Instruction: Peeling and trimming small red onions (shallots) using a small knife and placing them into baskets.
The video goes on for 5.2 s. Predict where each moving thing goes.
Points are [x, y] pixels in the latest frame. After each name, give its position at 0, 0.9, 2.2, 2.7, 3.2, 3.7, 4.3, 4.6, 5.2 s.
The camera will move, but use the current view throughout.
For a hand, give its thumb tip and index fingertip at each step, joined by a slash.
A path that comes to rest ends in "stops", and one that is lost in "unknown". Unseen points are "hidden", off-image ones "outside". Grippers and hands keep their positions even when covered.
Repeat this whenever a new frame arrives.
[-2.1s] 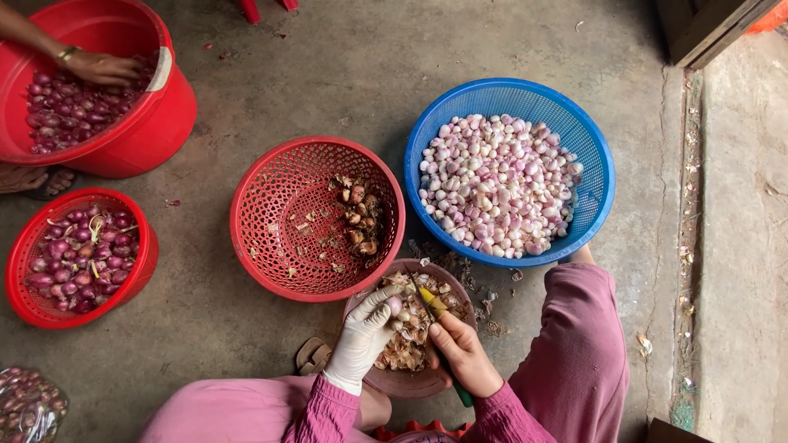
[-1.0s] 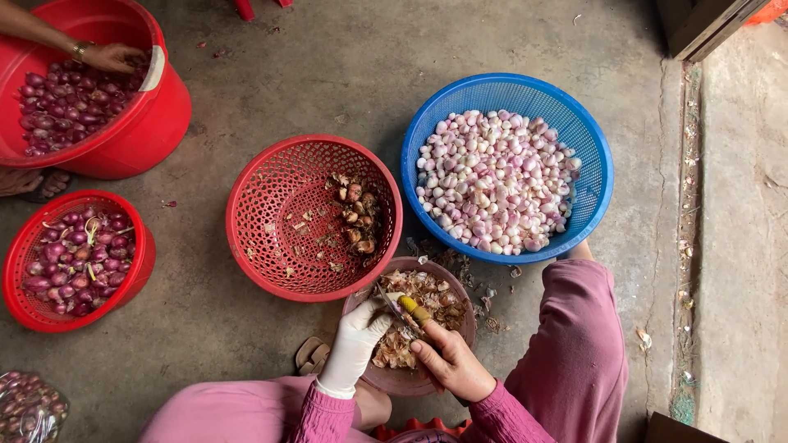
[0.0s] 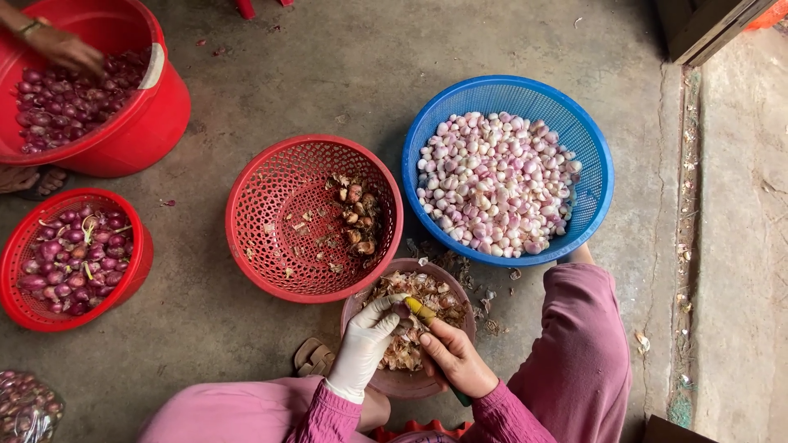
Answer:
small green-handled knife: [426, 332] [470, 319] [432, 338] [424, 340] [413, 337] [417, 335] [411, 347] stops
small pale purple shallot: [399, 308] [405, 276] hidden hidden hidden hidden hidden hidden hidden
large shallot clump: hidden hidden [355, 251] [387, 302] [382, 311] [390, 324] [383, 309] [380, 311] [383, 317]
left hand: [397, 318]/[402, 301] [411, 277]/[413, 273] [364, 254]/[352, 240] [388, 309]/[391, 281] [391, 325]/[385, 292] [405, 332]/[393, 304] [374, 308]/[388, 294] [370, 311]/[383, 300] [372, 316]/[391, 305]
right hand: [423, 336]/[409, 311] [473, 303]/[464, 272] [422, 321]/[418, 298] [425, 338]/[415, 301] [408, 345]/[411, 306] [410, 337]/[412, 309] [408, 360]/[403, 314] [407, 361]/[399, 319] [404, 357]/[402, 325]

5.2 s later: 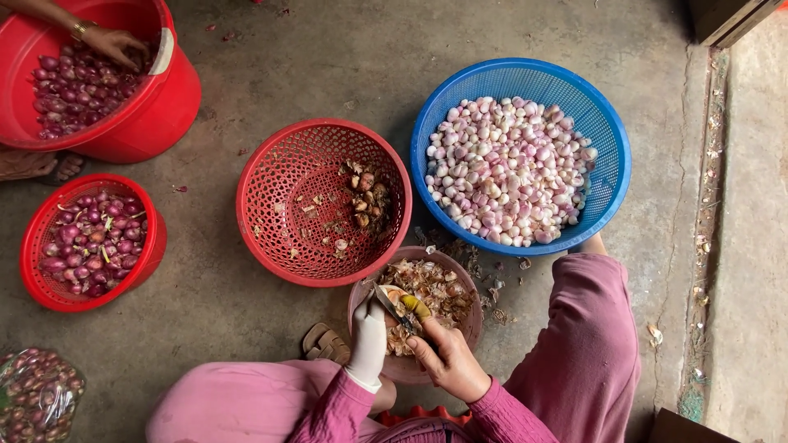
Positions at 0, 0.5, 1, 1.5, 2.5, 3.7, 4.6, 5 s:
small green-handled knife: [412, 331] [416, 326] [426, 326] [442, 323] [420, 323] [435, 330] [447, 324] [456, 321]
left hand: [379, 300]/[398, 291] [403, 322]/[407, 292] [387, 289]/[404, 277] [395, 311]/[396, 290] [408, 315]/[394, 295] [401, 309]/[401, 286] [393, 305]/[406, 289] [405, 316]/[397, 281]
right hand: [409, 341]/[409, 310] [411, 334]/[409, 330] [424, 325]/[410, 311] [441, 314]/[431, 284] [416, 332]/[425, 344] [433, 325]/[424, 291] [439, 315]/[430, 294] [441, 309]/[450, 269]

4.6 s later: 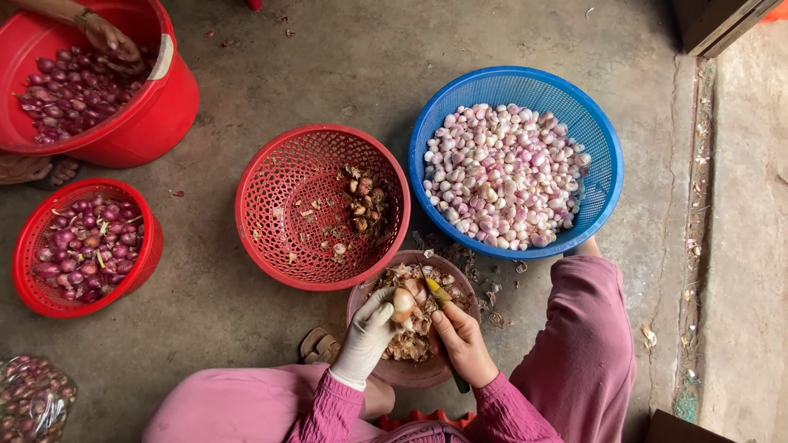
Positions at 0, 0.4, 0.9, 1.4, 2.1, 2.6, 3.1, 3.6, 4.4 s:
small green-handled knife: [443, 325] [452, 322] [424, 332] [424, 332] [431, 328] [462, 318] [424, 343] [423, 329] [422, 329]
large shallot clump: [403, 304] [387, 300] [388, 295] [390, 303] [404, 301] [387, 310] stops
left hand: [390, 306]/[403, 291] [402, 317]/[394, 283] [394, 307]/[388, 279] [401, 317]/[391, 289] [395, 304]/[401, 278] [390, 314]/[401, 290] [391, 320]/[392, 302] [386, 318]/[397, 309] [381, 312]/[394, 307]
right hand: [435, 316]/[426, 295] [438, 310]/[446, 270] [420, 331]/[409, 301] [418, 334]/[410, 312] [434, 316]/[420, 298] [462, 300]/[453, 277] [411, 342]/[403, 302] [425, 330]/[417, 343] [424, 329]/[416, 342]

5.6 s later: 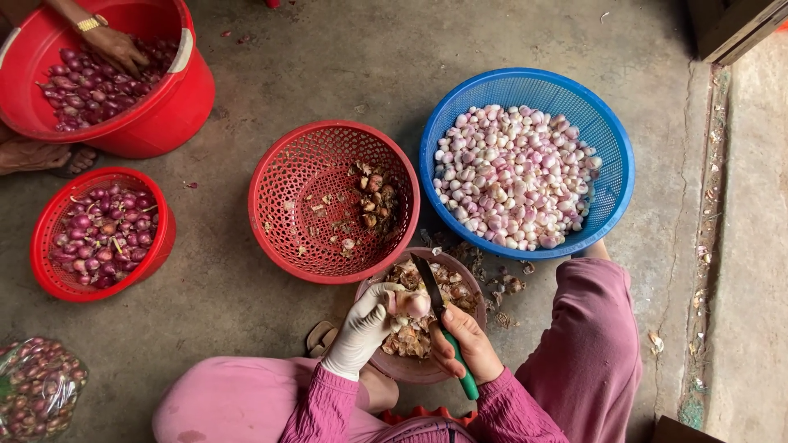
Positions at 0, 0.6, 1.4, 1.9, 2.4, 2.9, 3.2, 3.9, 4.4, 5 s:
small green-handled knife: [445, 325] [431, 327] [445, 324] [435, 328] [450, 321] [477, 337] [451, 351] [431, 350] [436, 347] [439, 344]
large shallot clump: [410, 304] [390, 305] [388, 292] [413, 298] [424, 286] [444, 289] [421, 315] [409, 324] [408, 311] [415, 313]
left hand: [386, 307]/[396, 295] [403, 307]/[399, 292] [384, 301]/[388, 275] [407, 303]/[408, 285] [439, 290]/[445, 272] [443, 298]/[451, 268] [422, 316]/[421, 302] [414, 328]/[416, 316] [407, 316]/[407, 297] [416, 320]/[417, 304]
right hand: [449, 312]/[436, 316] [433, 322]/[416, 314] [444, 310]/[439, 280] [436, 323]/[418, 309] [453, 308]/[444, 298] [485, 329]/[475, 294] [452, 348]/[437, 309] [427, 341]/[420, 323] [439, 344]/[424, 313] [441, 339]/[428, 306]

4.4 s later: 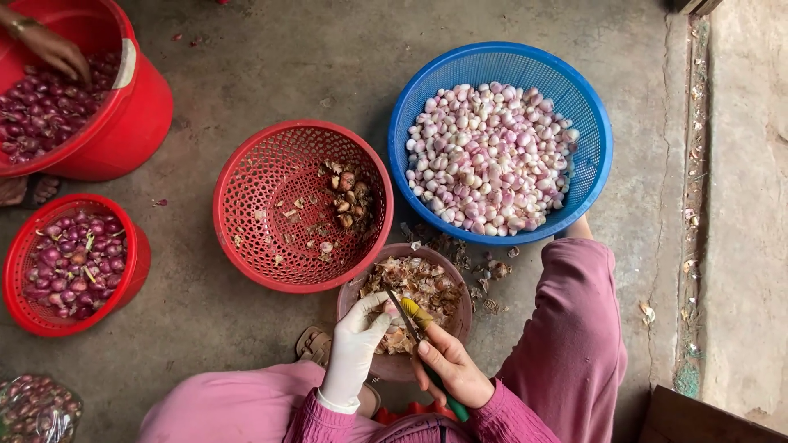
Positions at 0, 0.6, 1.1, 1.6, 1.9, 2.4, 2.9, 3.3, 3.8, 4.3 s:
small green-handled knife: [421, 347] [423, 345] [425, 336] [487, 342] [548, 309] [542, 317] [483, 358] [420, 396] [421, 378] [422, 368]
large shallot clump: [392, 311] [398, 314] [399, 359] hidden hidden hidden [389, 386] [387, 362] [395, 356] [396, 352]
left hand: [391, 317]/[389, 297] [400, 321]/[400, 304] [396, 322]/[398, 308] [367, 332]/[377, 323] [356, 336]/[362, 323] [406, 357]/[404, 358] [394, 399]/[399, 388] [387, 382]/[387, 342] [386, 356]/[394, 343] [391, 359]/[391, 347]
right hand: [423, 345]/[408, 312] [424, 340]/[411, 306] [428, 338]/[409, 326] [485, 321]/[485, 280] [552, 310]/[544, 276] [545, 319]/[534, 283] [476, 338]/[473, 292] [414, 404]/[400, 351] [418, 381]/[405, 340] [424, 370]/[404, 346]

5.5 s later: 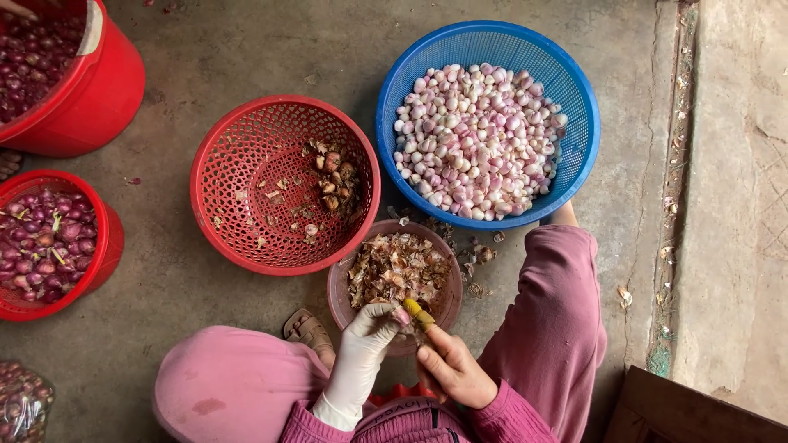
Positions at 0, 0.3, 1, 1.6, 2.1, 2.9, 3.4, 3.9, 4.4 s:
small green-handled knife: [424, 347] [423, 344] [421, 344] [428, 337] [419, 348] [422, 342] [439, 329] [440, 321] [425, 289]
large shallot clump: [401, 316] [401, 324] [404, 321] [394, 314] [399, 316] [391, 314] [385, 299] hidden hidden
brown unpeeled shallot: hidden hidden hidden hidden hidden hidden hidden [334, 186] [338, 202]
left hand: [398, 325]/[397, 315] [396, 328]/[394, 313] [401, 333]/[398, 296] [396, 324]/[398, 300] [395, 324]/[401, 303] [398, 327]/[395, 304] [392, 307]/[395, 289] [329, 193]/[340, 194] [342, 206]/[339, 190]
right hand: [419, 351]/[408, 311] [417, 346]/[404, 310] [421, 350]/[404, 312] [426, 340]/[411, 309] [418, 350]/[406, 311] [421, 347]/[405, 321] [434, 323]/[432, 287] [441, 319]/[437, 289] [414, 273]/[404, 234]

